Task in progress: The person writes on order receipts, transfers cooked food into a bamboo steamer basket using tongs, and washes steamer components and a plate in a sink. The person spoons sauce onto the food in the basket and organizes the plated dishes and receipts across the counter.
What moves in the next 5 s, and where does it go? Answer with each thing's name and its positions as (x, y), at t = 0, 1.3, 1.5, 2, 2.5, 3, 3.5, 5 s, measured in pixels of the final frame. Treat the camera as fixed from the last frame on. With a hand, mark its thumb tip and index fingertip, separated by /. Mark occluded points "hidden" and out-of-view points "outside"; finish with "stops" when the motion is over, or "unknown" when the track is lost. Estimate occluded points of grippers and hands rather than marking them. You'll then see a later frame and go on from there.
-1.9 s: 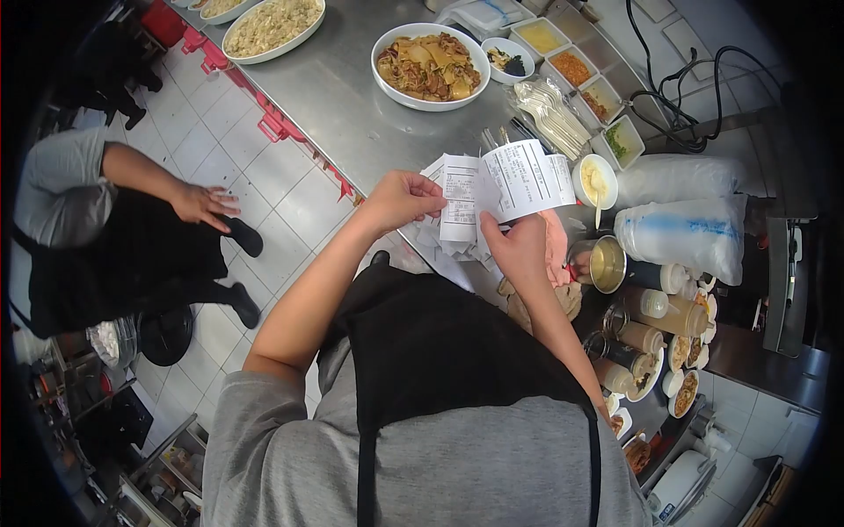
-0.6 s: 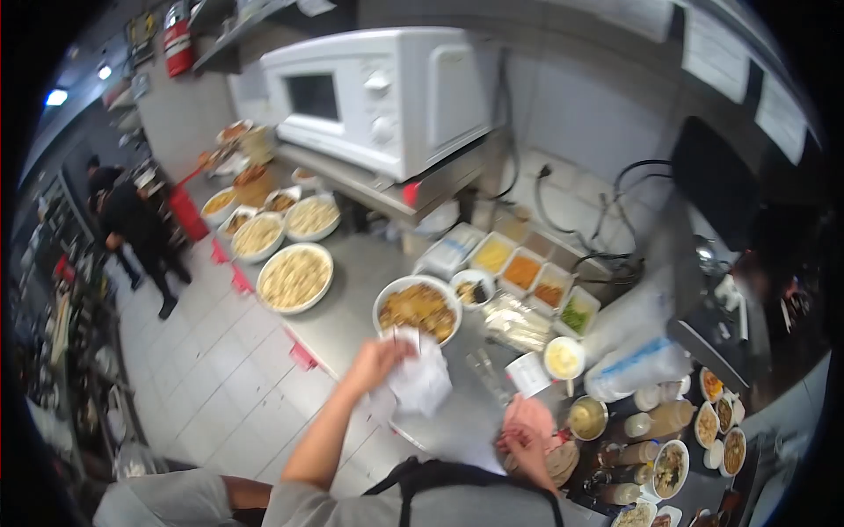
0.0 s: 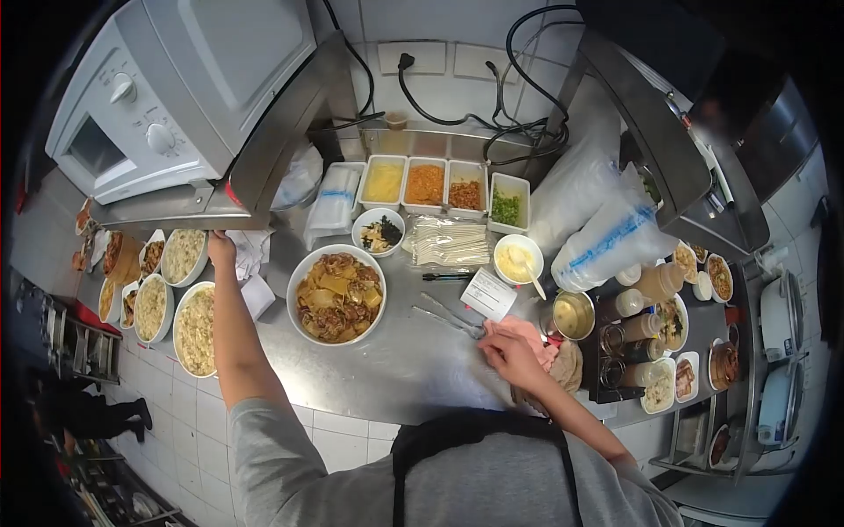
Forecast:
white order receipt: hidden hidden hidden hidden hidden (597, 249) (441, 372) (408, 346)
red pen: (491, 339) (549, 299) (560, 295) (538, 341) (550, 390) (562, 403) (489, 381) (523, 340)
left hand: (219, 225)/(216, 225) (206, 233)/(201, 228) (217, 232)/(203, 231) (263, 296)/(243, 280) unknown
right hand: (489, 351)/(483, 344) (554, 283)/(548, 273) (555, 290)/(551, 280) (564, 297)/(528, 317) (536, 398)/(528, 382) (554, 412)/(549, 397) (480, 380)/(476, 379) (509, 339)/(517, 316)

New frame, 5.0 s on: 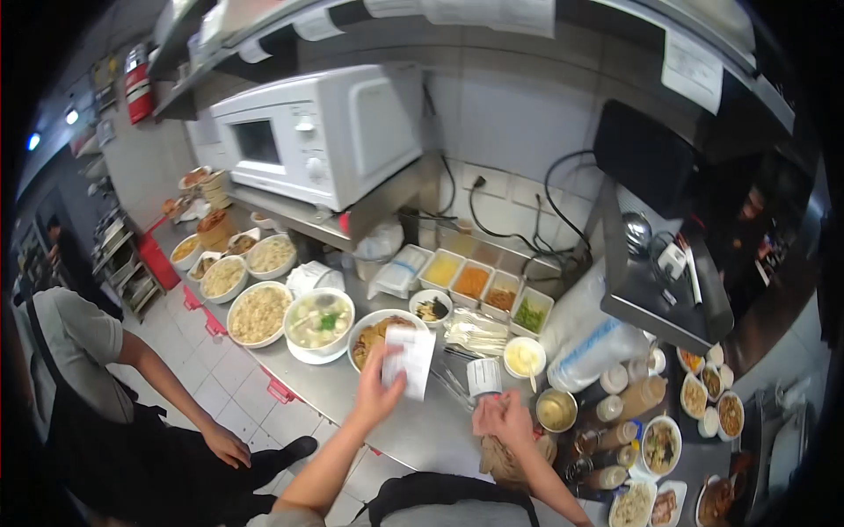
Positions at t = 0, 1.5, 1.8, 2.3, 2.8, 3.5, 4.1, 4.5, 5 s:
white order receipt: (692, 71) (692, 71) (692, 71) (692, 71) (675, 53) (319, 296) hidden hidden hidden
left hand: (403, 374)/(399, 348) (390, 169)/(415, 167) (528, 7)/outside (662, 56)/(687, 32) (662, 63)/(637, 26) (318, 299)/(315, 288) (318, 268)/(297, 253) (475, 408)/(473, 373) outside/(646, 513)
right hand: (491, 405)/(504, 392) (489, 430)/(505, 408) (494, 433)/(507, 414) (495, 436)/(502, 418) (498, 438)/(506, 420) (491, 429)/(496, 412) (483, 443)/(487, 421) (692, 459)/(689, 440) (668, 457)/(666, 453)

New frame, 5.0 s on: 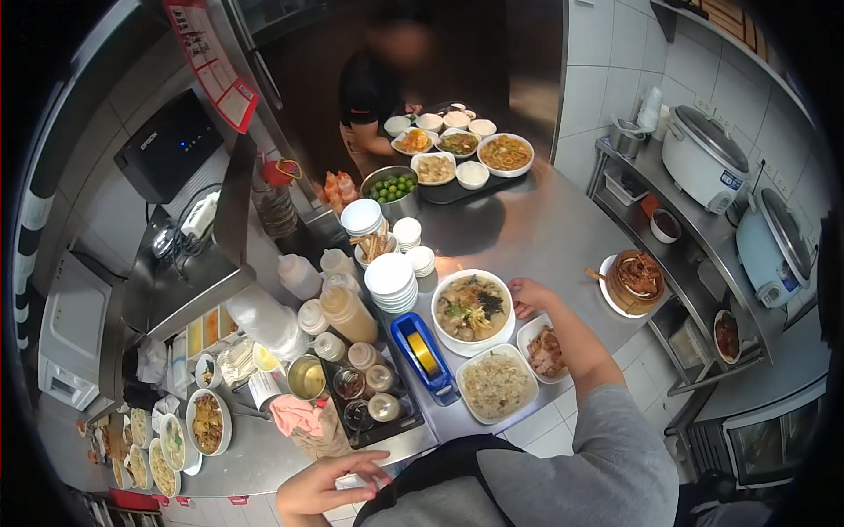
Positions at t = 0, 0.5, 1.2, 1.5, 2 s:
bowl of noodle soup on a white plate: (472, 308) (473, 305) (490, 274) (482, 261) (471, 246)
left hand: (373, 497)/(387, 458) (467, 365)/(461, 351) (480, 320)/(462, 319) (480, 409)/(474, 405) (483, 419)/(467, 404)
right hand: (511, 297)/(507, 293) (502, 290)/(501, 286) (511, 262)/(508, 260) (505, 250)/(502, 248) (492, 234)/(491, 233)

